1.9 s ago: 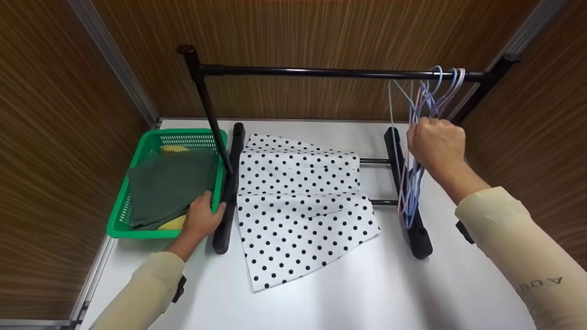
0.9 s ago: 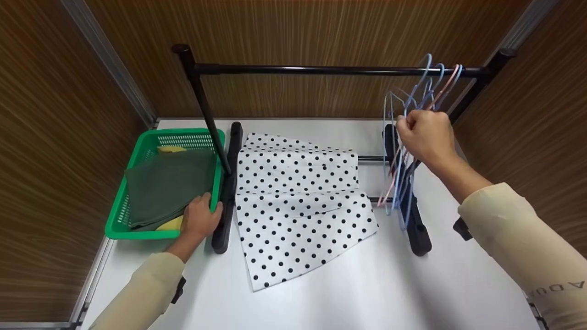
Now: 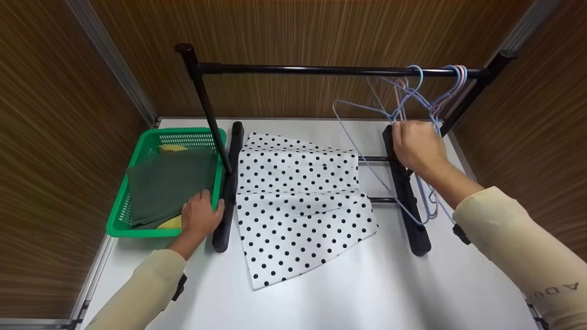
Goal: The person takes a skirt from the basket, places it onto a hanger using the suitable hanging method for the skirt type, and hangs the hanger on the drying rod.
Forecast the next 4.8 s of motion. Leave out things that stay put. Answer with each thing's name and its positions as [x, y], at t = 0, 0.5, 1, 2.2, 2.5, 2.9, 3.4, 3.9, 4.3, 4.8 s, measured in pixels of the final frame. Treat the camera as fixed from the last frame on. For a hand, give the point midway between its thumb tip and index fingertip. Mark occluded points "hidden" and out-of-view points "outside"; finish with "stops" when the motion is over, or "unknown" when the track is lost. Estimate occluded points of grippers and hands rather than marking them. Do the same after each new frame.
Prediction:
white polka-dot skirt: [298, 203] [298, 203] [298, 203] [298, 201] [297, 199] [292, 189] [273, 180] [271, 178] [287, 184] [293, 192]
light blue wire hanger: [388, 138] [390, 130] [378, 143] [384, 177] [384, 177] [383, 177] [378, 180] [368, 175] [362, 175] [364, 177]
left hand: [221, 196] [253, 200] [312, 233] [348, 233] [347, 229] [338, 209] [315, 174] [318, 178] [330, 199] [346, 216]
right hand: [403, 129] [402, 122] [390, 142] [393, 170] [395, 169] [393, 168] [389, 166] [378, 163] stops

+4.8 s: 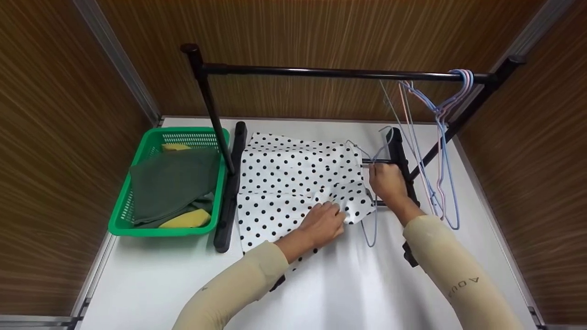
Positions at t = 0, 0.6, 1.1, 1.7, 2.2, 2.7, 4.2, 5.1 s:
light blue wire hanger: [367, 179] [359, 189] [350, 191] [349, 192] [346, 192] [342, 193] [342, 197] [331, 195]
left hand: [348, 217] [352, 228] [341, 182] [345, 164] [340, 168] [337, 167] [347, 173] [335, 175]
right hand: [378, 167] [363, 178] [354, 184] [372, 186] [366, 191] [364, 185] [363, 181] [365, 179]

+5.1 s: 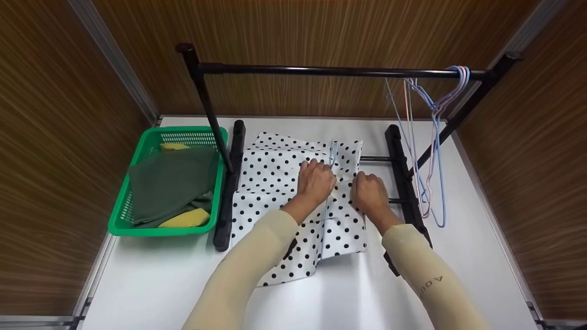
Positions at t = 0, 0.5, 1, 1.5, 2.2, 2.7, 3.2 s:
white polka-dot skirt: [290, 194] [321, 202] [328, 203] [323, 203] [320, 202] [323, 198] [323, 195]
light blue wire hanger: [328, 194] [319, 193] [321, 195] [315, 194] [312, 195] [316, 191] [321, 183]
left hand: [332, 174] [321, 172] [324, 175] [319, 172] [317, 170] [320, 167] [326, 159]
right hand: [363, 178] [366, 172] [359, 182] [373, 176] [377, 187] [369, 190] [354, 184]

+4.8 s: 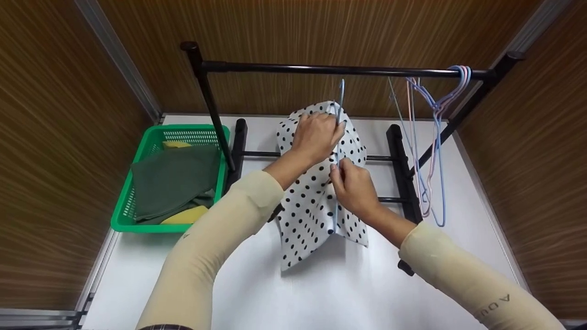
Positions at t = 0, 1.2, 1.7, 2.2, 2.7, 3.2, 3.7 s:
white polka-dot skirt: [315, 188] [352, 162] [371, 168] stops
light blue wire hanger: [338, 154] [401, 126] [418, 137] [416, 140] [416, 135] stops
left hand: [341, 126] [234, 183] [224, 186] [227, 195] [230, 178] stops
right hand: [340, 168] [402, 145] [425, 152] [423, 152] [427, 140] [441, 75] [433, 70]

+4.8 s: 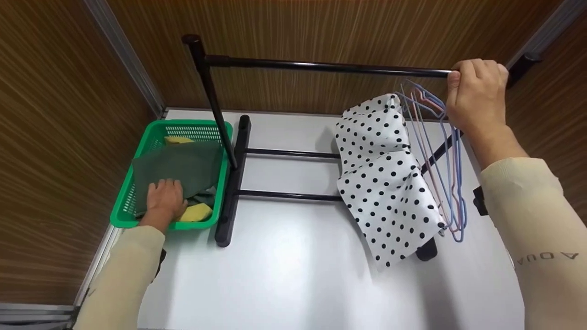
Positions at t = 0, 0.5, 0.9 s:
dark green skirt: [177, 171] [180, 168] [189, 167]
left hand: [188, 191] [186, 185] [186, 166]

